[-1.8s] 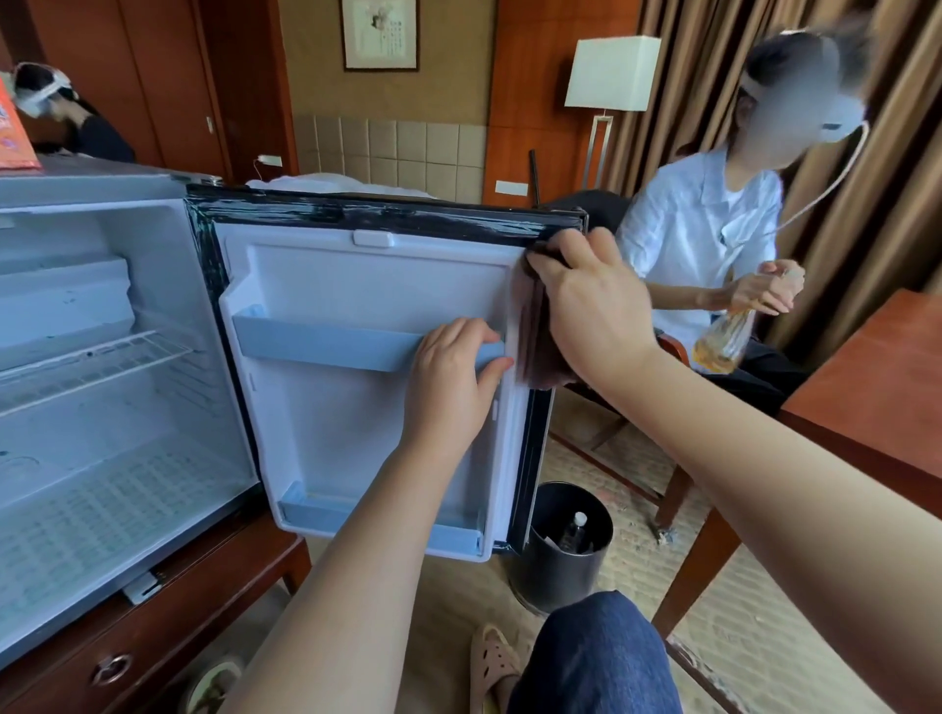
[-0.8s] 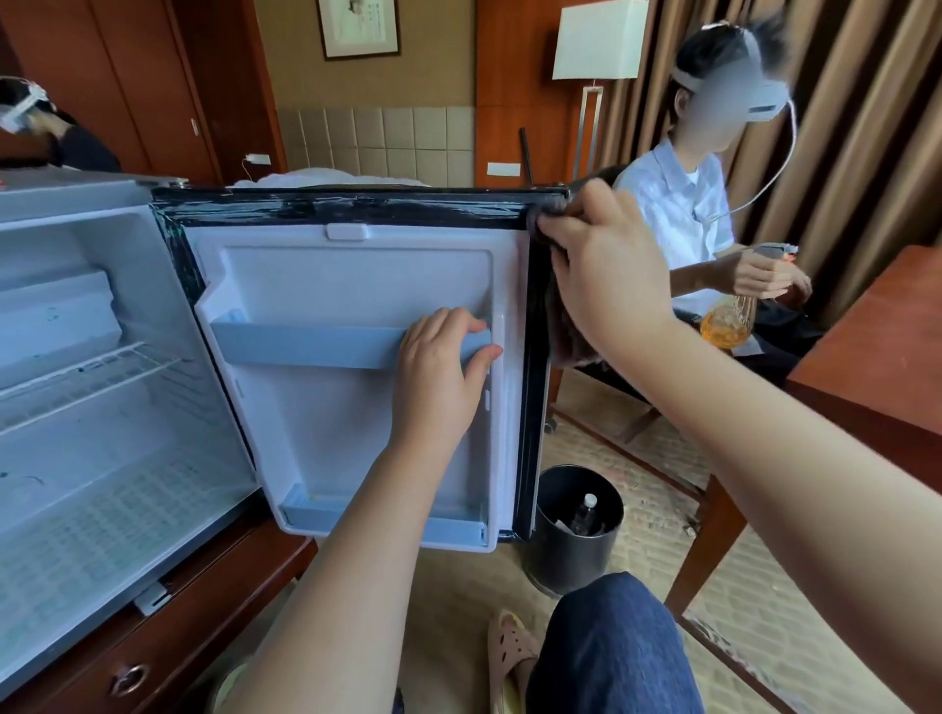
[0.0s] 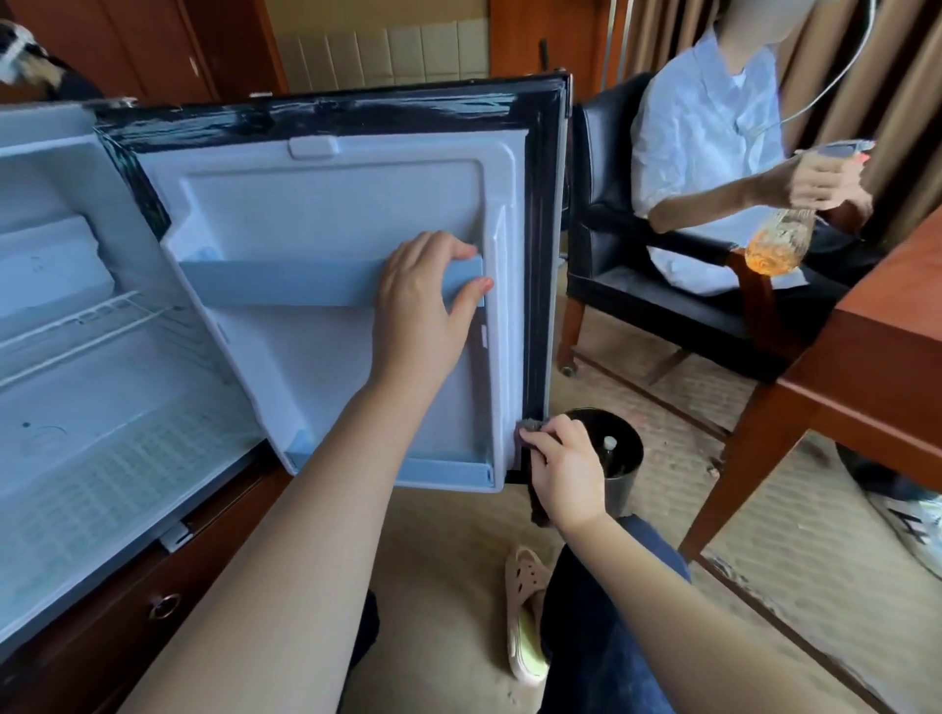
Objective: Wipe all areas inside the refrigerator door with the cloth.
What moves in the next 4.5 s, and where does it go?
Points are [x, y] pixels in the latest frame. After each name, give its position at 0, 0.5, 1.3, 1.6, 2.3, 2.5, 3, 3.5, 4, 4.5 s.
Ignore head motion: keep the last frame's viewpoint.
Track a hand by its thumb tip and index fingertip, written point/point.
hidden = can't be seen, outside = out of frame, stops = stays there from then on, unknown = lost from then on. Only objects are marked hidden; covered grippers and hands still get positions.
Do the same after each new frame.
brown cleaning cloth: [533, 464] [530, 512] [520, 528] [511, 493] [523, 331] [519, 174] [517, 140] [360, 152] [352, 166] [304, 210]
mini fridge door with blue shelves: [353, 306] [363, 310] [360, 312] [363, 308] [363, 299] [350, 298] [339, 299] [353, 281] stops
left hand: [481, 279]/[463, 267] [479, 273]/[462, 264] [479, 273]/[464, 261] [483, 270]/[468, 259] [486, 270]/[470, 260] [480, 272]/[470, 260] [407, 230]/[409, 234] [376, 249]/[380, 258] [331, 200]/[326, 169] [279, 179]/[260, 160]
right hand: [533, 444]/[527, 434] [537, 516]/[522, 504] [519, 512]/[513, 498] [500, 480]/[502, 483] [531, 299]/[528, 280] [522, 106]/[514, 88] [527, 99]/[515, 57] [365, 130]/[340, 108] [346, 136]/[330, 107] [351, 140]/[323, 111]

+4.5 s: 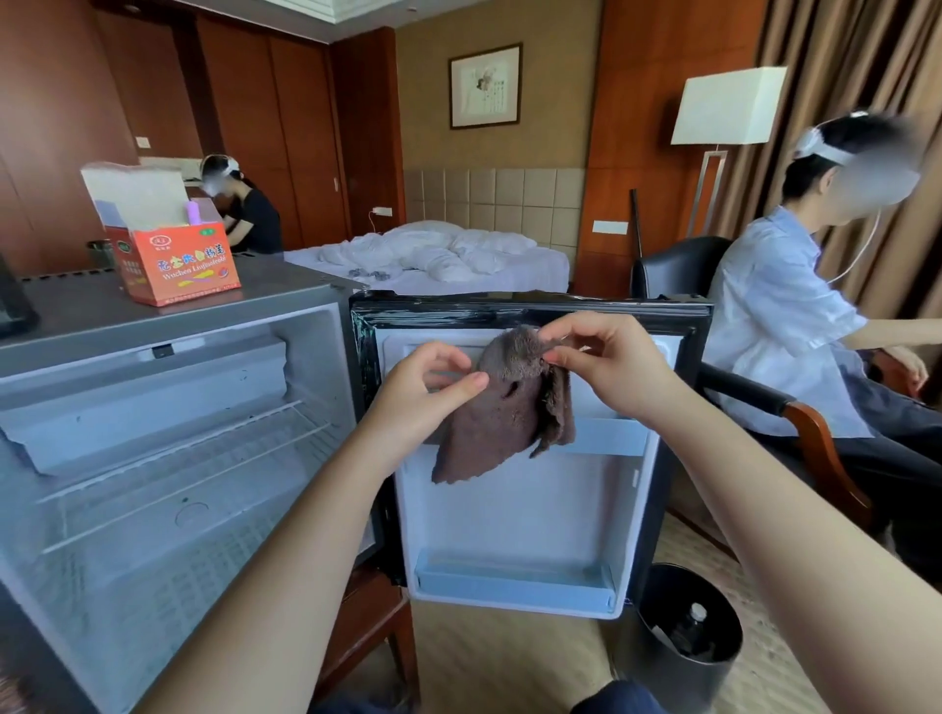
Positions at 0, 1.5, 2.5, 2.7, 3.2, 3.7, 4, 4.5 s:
brown cleaning cloth: [500, 405] [467, 328] [447, 338] [468, 328] [401, 343] [404, 332] [429, 344] [378, 389]
mini fridge door with blue shelves: [523, 464] [532, 457] [531, 459] [531, 455] [523, 430] [525, 425] [527, 433] [522, 437]
left hand: [485, 377]/[474, 362] [439, 335]/[450, 319] [433, 338]/[426, 324] [478, 333]/[455, 321] [390, 315]/[390, 299] [491, 309]/[486, 301] [421, 310]/[418, 300] [353, 364]/[355, 360]
right hand: [543, 353]/[537, 342] [545, 391]/[562, 416] [542, 392]/[559, 418] [524, 388]/[539, 411] [475, 390]/[487, 417] [476, 391]/[486, 417] [476, 395]/[487, 420] [473, 399]/[484, 420]

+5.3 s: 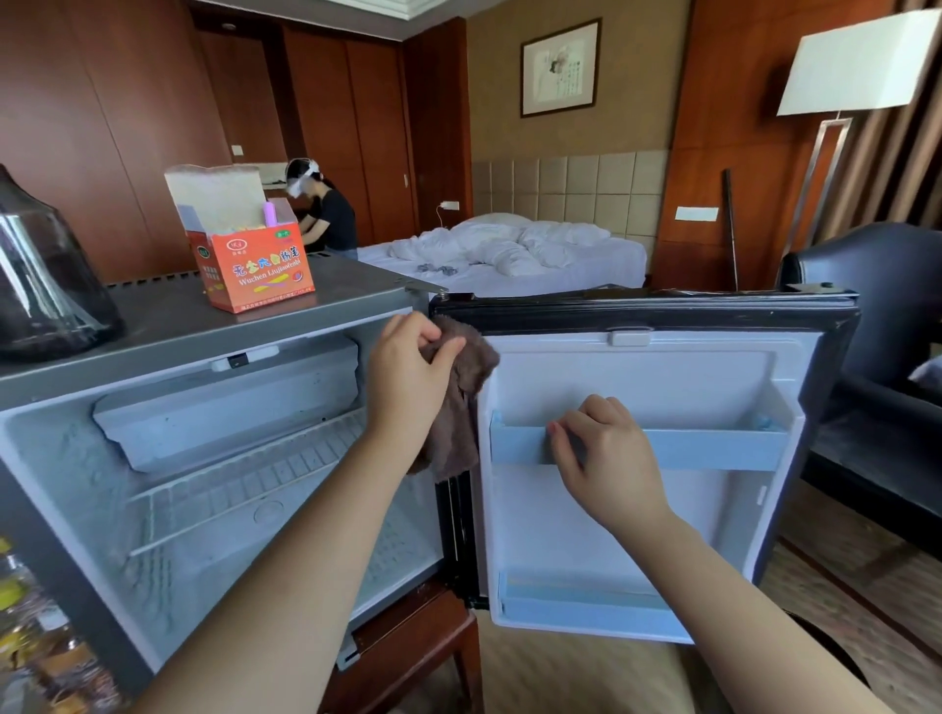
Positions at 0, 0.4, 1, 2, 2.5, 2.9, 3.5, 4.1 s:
brown cleaning cloth: [456, 395] [451, 423] [446, 418] [461, 494] [467, 423] [479, 537] [472, 511] [466, 467]
mini fridge door with blue shelves: [621, 474] [624, 473] [627, 473] [628, 467] [622, 452] stops
left hand: [454, 341]/[437, 348] [450, 361]/[434, 367] [449, 341]/[432, 347] [453, 437]/[443, 447] [459, 355]/[444, 371] [464, 484]/[455, 497] [463, 457]/[450, 470] [458, 400]/[446, 413]
right hand: [562, 419]/[572, 445] [562, 424]/[570, 446] [565, 421]/[571, 444] [567, 420]/[569, 439] [575, 411]/[571, 423] [575, 410]/[566, 420] stops

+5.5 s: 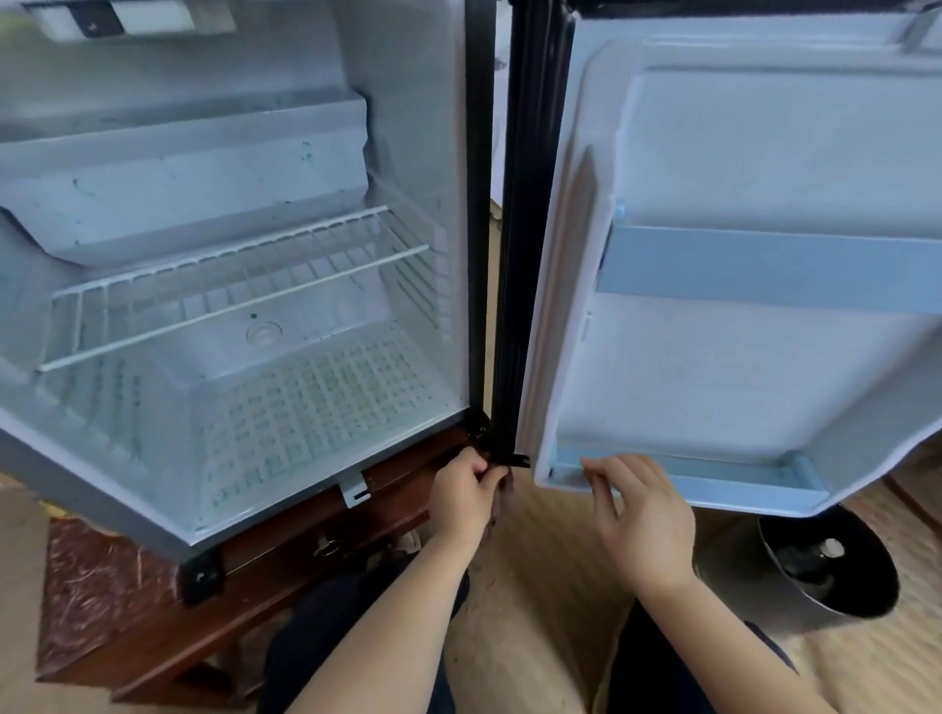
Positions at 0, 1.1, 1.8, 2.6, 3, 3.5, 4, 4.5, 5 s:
brown cleaning cloth: [500, 489] [521, 581] [665, 554] [746, 415] [651, 428] [737, 431] [632, 418] [577, 423] [540, 455]
mini fridge door with blue shelves: [743, 302] [741, 285] [731, 295] [697, 279] [684, 282] [686, 287] [673, 261] [652, 252] [648, 243]
left hand: [499, 462]/[485, 473] [518, 546]/[520, 538] [709, 497]/[718, 474] [726, 408]/[713, 406] [720, 390]/[699, 398] [721, 393]/[696, 400] [707, 373]/[684, 378] [656, 369]/[628, 372] [652, 362]/[623, 367]
right hand: [602, 470]/[589, 466] [566, 575]/[558, 554] [678, 543]/[685, 538] [753, 424]/[760, 408] [651, 426]/[654, 409] [705, 412]/[707, 395] [636, 410]/[638, 394] [589, 417]/[585, 399] [555, 449]/[548, 430]

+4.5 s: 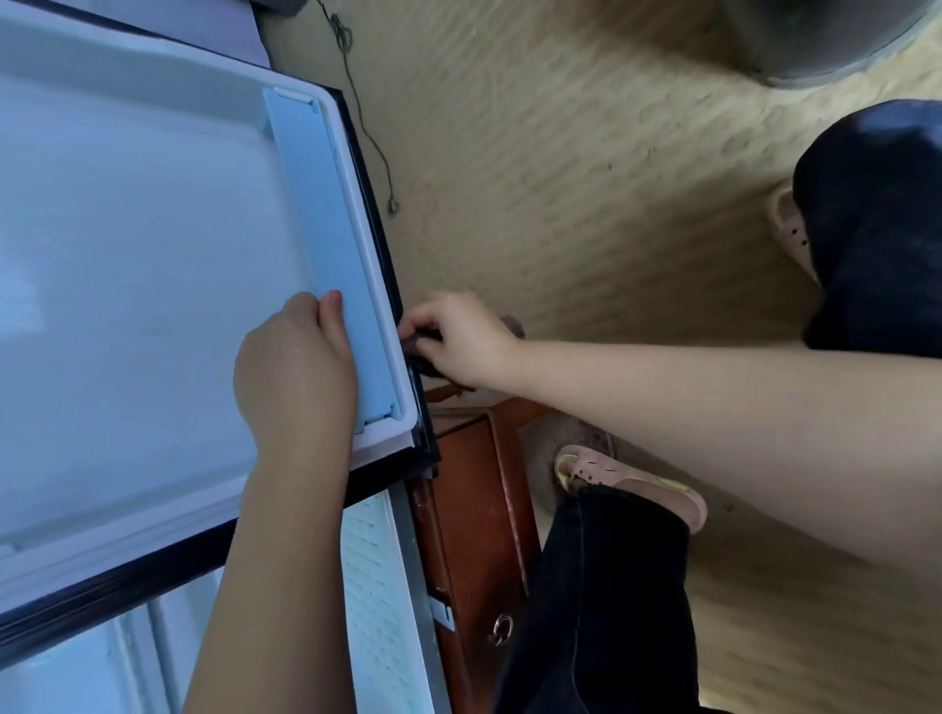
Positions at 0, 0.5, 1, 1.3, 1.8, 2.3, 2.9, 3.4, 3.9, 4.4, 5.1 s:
brown cleaning cloth: [427, 353] [446, 435] [434, 438] [499, 417] [582, 270] [544, 265] [490, 257] [533, 143] outside [492, 20] [473, 173]
mini fridge door with blue shelves: [81, 294] [62, 303] [38, 329] outside outside outside outside outside outside outside [28, 296]
left hand: [314, 285]/[312, 339] [307, 282]/[310, 337] [312, 283]/[313, 344] [327, 296]/[330, 345] [613, 306]/[591, 335] [514, 265]/[518, 270] [358, 217]/[344, 205] [373, 248]/[396, 292] [438, 209]/[454, 266] [409, 179]/[419, 243] [375, 244]/[376, 283]
right hand: [421, 334]/[398, 331] [447, 407]/[419, 411] [440, 419]/[415, 424] [497, 401]/[470, 408] [526, 230]/[548, 210] [522, 162]/[544, 155] [490, 244]/[503, 216] [528, 160]/[550, 91] outside [483, 86]/[478, 45] [485, 166]/[452, 130]

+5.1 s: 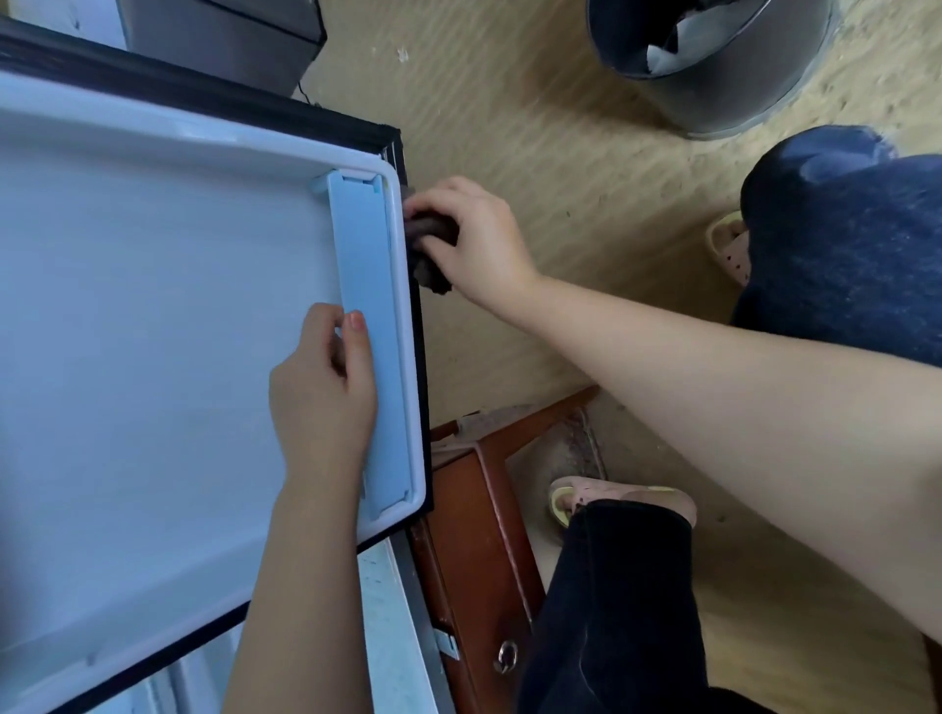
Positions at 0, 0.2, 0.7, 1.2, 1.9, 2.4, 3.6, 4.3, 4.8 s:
brown cleaning cloth: [428, 247] [419, 313] [432, 450] [432, 495] [353, 387] [340, 261] outside [120, 673] [331, 427]
mini fridge door with blue shelves: [81, 383] [110, 381] [104, 379] [80, 391] outside outside outside outside outside
left hand: [349, 315]/[352, 345] [334, 308]/[338, 344] [311, 299]/[320, 328] [305, 297]/[316, 326] [270, 422]/[328, 393] [311, 443]/[352, 410] outside outside outside
right hand: [437, 242]/[408, 217] [416, 317]/[398, 293] [443, 469]/[419, 464] [441, 494]/[416, 487] [371, 395]/[333, 383] [376, 272]/[332, 254] outside [123, 705]/[143, 657] [343, 426]/[329, 439]

